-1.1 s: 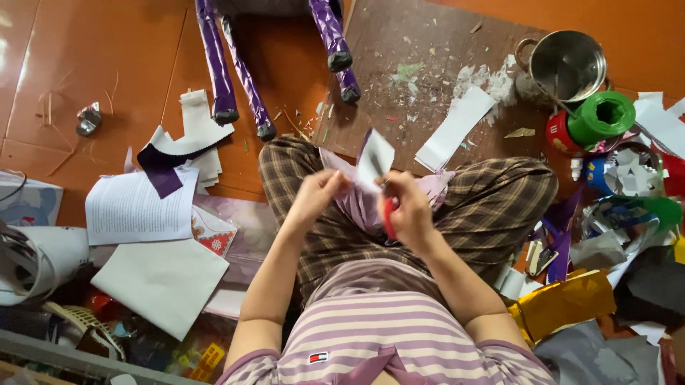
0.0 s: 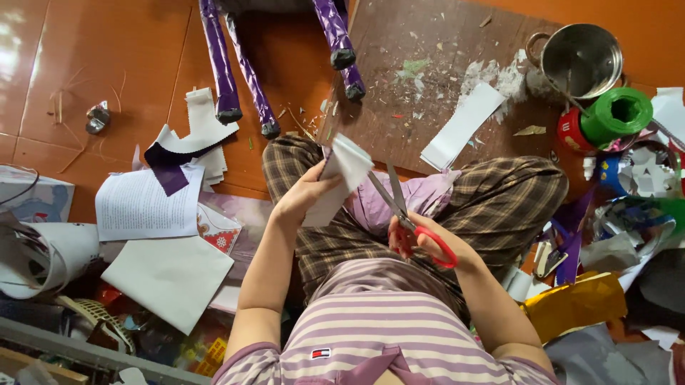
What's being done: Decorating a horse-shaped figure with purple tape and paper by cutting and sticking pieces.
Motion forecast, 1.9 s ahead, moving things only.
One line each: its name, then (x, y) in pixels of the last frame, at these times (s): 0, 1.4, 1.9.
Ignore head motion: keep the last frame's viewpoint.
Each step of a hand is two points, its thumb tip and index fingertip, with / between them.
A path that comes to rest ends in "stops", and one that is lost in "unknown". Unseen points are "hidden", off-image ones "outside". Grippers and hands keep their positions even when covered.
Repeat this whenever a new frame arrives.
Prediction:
red-handled scissors: (409, 222) (523, 95) (539, 143)
folded white and purple paper: (337, 180) (344, 160) (471, 119)
left hand: (344, 182)/(344, 159) (357, 152)/(350, 146) (479, 129)/(473, 118)
right hand: (422, 240)/(388, 233) (523, 102)/(531, 98) (486, 110)/(500, 79)

